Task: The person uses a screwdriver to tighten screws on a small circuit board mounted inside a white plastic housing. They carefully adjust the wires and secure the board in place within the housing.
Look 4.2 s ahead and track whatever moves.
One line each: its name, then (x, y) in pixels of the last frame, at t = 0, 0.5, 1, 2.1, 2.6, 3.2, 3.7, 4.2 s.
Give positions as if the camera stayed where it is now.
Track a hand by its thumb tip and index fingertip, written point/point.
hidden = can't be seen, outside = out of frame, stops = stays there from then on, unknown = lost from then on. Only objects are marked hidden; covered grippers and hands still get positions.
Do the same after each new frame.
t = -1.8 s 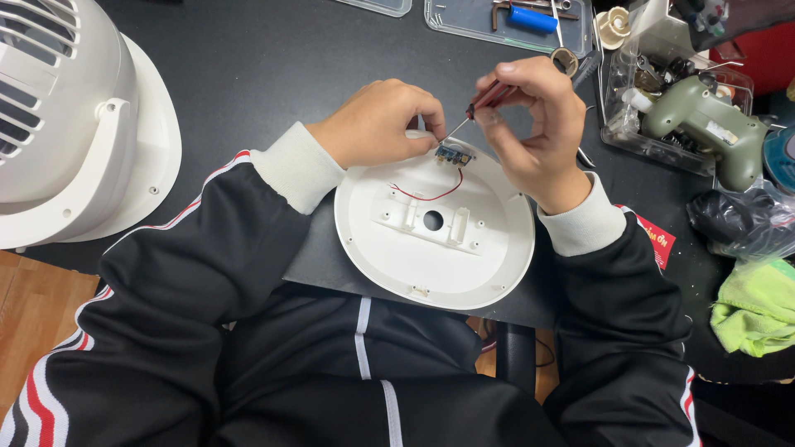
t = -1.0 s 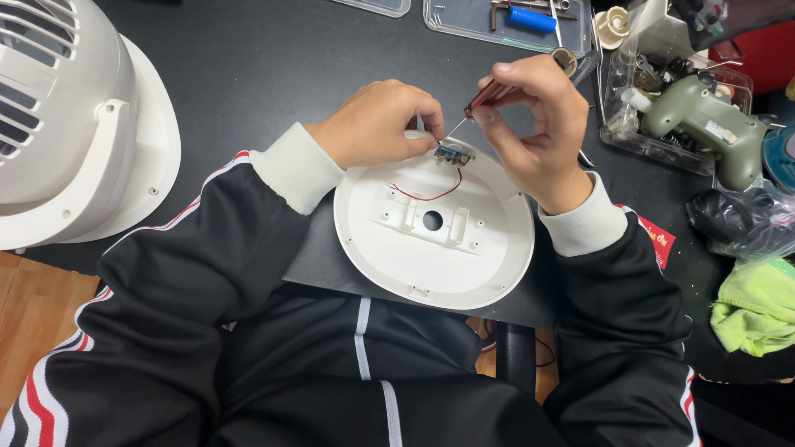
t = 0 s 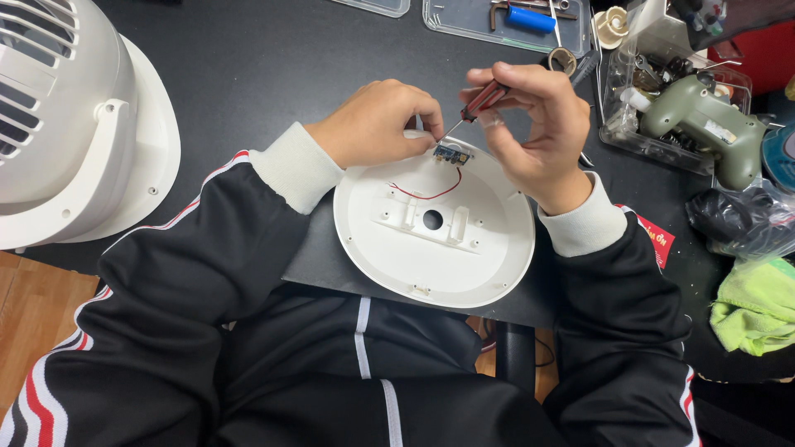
right hand: (486, 106)/(502, 73) (469, 112)/(499, 84) (481, 107)/(495, 74) (484, 112)/(493, 81) (473, 114)/(494, 81) (488, 104)/(498, 68) (498, 100)/(509, 65) (500, 99)/(512, 65)

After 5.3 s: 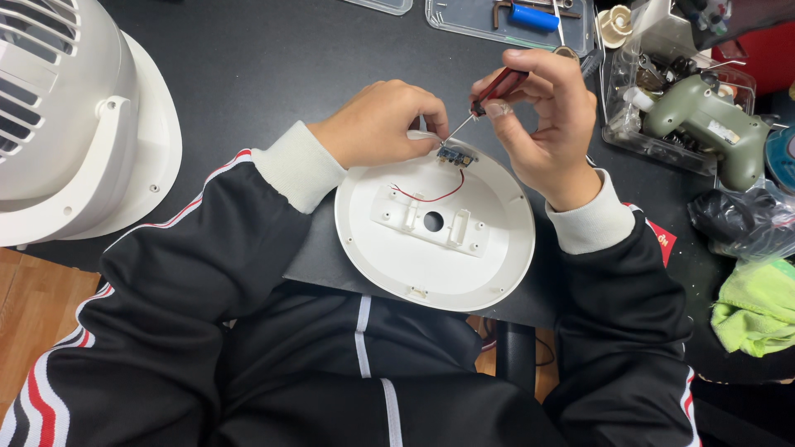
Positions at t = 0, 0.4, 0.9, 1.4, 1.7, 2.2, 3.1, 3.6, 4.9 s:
right hand: (491, 97)/(512, 63) (478, 105)/(511, 68) (493, 100)/(501, 59) (479, 100)/(507, 68) (493, 98)/(496, 66) (485, 100)/(505, 70) (492, 96)/(504, 67) (483, 99)/(505, 70) (478, 106)/(501, 72)

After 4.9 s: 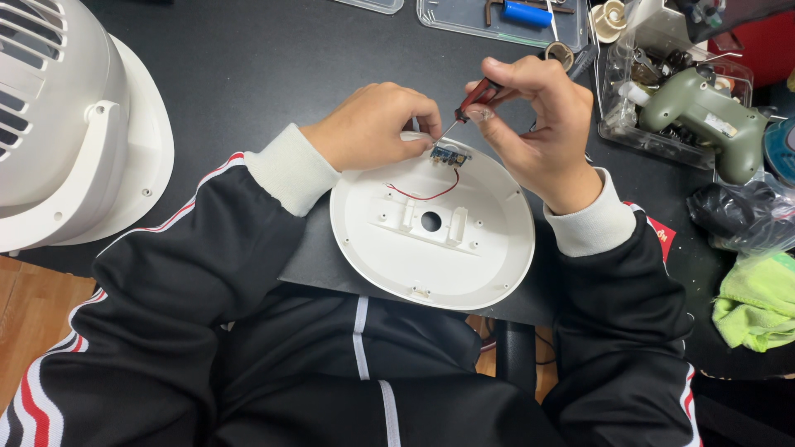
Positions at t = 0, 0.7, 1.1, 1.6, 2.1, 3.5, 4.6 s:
right hand: (470, 105)/(492, 70) (463, 108)/(498, 73) (485, 97)/(484, 75) (471, 96)/(486, 92) (474, 102)/(482, 81) (465, 104)/(482, 83) (472, 110)/(469, 69)

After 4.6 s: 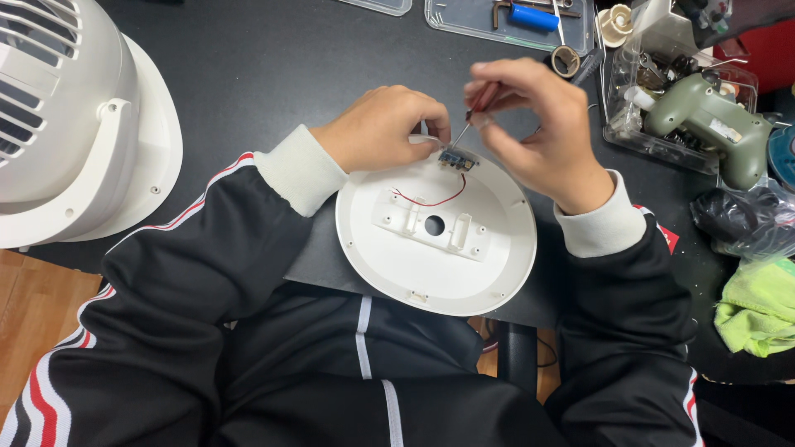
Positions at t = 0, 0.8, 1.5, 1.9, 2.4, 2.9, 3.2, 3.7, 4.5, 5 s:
red-handled screwdriver: (477, 109) (486, 102) (484, 107) (483, 110) (483, 112) (484, 115) (483, 116) (484, 108) (487, 112) (495, 111)
left hand: (434, 145)/(440, 147) (434, 145)/(439, 147) (432, 145)/(439, 147) (433, 145)/(439, 146) (433, 146)/(439, 147) (426, 137)/(441, 146) (424, 123)/(443, 144) (425, 120)/(442, 146) (425, 148)/(428, 148) (428, 139)/(431, 139)
right hand: (480, 112)/(478, 72) (484, 102)/(503, 62) (486, 103)/(489, 60) (496, 103)/(487, 67) (478, 102)/(488, 79) (479, 108)/(489, 83) (472, 108)/(489, 93) (501, 94)/(501, 60) (499, 101)/(500, 81) (512, 96)/(518, 79)

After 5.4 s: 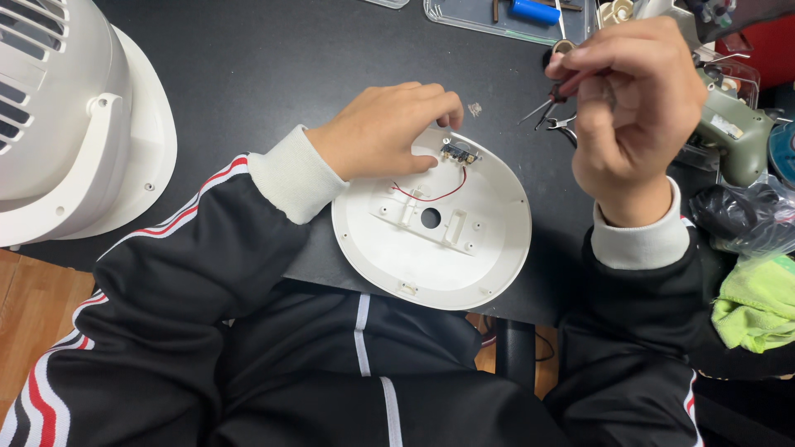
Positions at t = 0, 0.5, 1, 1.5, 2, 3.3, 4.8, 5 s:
red-handled screwdriver: (562, 93) (560, 98) (571, 84) (568, 107) (545, 127) (542, 133) (531, 133) (527, 134)
left hand: (430, 162)/(449, 130) (426, 176)/(456, 127) (423, 174)/(425, 170) (439, 126)/(437, 126) (444, 135)/(436, 127) (443, 147)/(435, 139) (437, 144)/(433, 138) (430, 145)/(432, 140)
right hand: (600, 64)/(579, 60) (590, 69)/(568, 70) (615, 72)/(590, 71) (609, 93)/(617, 73) (583, 122)/(598, 104) (582, 125)/(589, 118) (558, 134)/(570, 108) (534, 130)/(563, 116)

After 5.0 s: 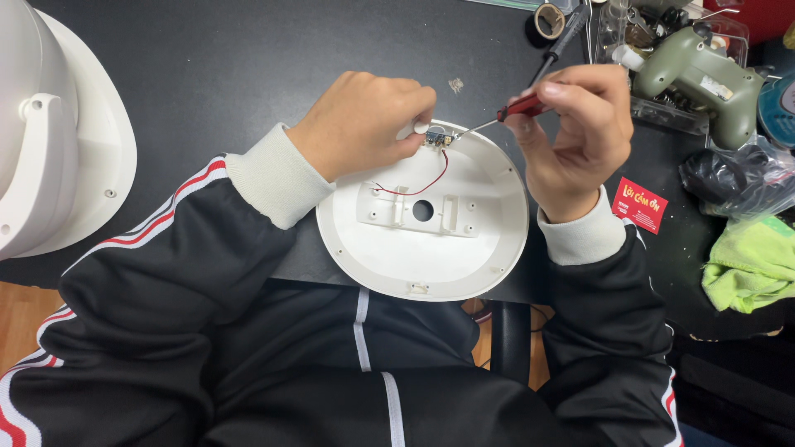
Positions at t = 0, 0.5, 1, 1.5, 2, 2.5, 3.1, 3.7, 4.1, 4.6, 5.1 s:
right hand: (516, 106)/(546, 89) (542, 110)/(563, 73) (526, 106)/(578, 67) (523, 111)/(553, 95) (552, 116)/(559, 85) (531, 111)/(568, 77) (514, 113)/(541, 96) (540, 107)/(567, 74) (537, 111)/(565, 78) (541, 112)/(568, 80) (530, 113)/(554, 89)

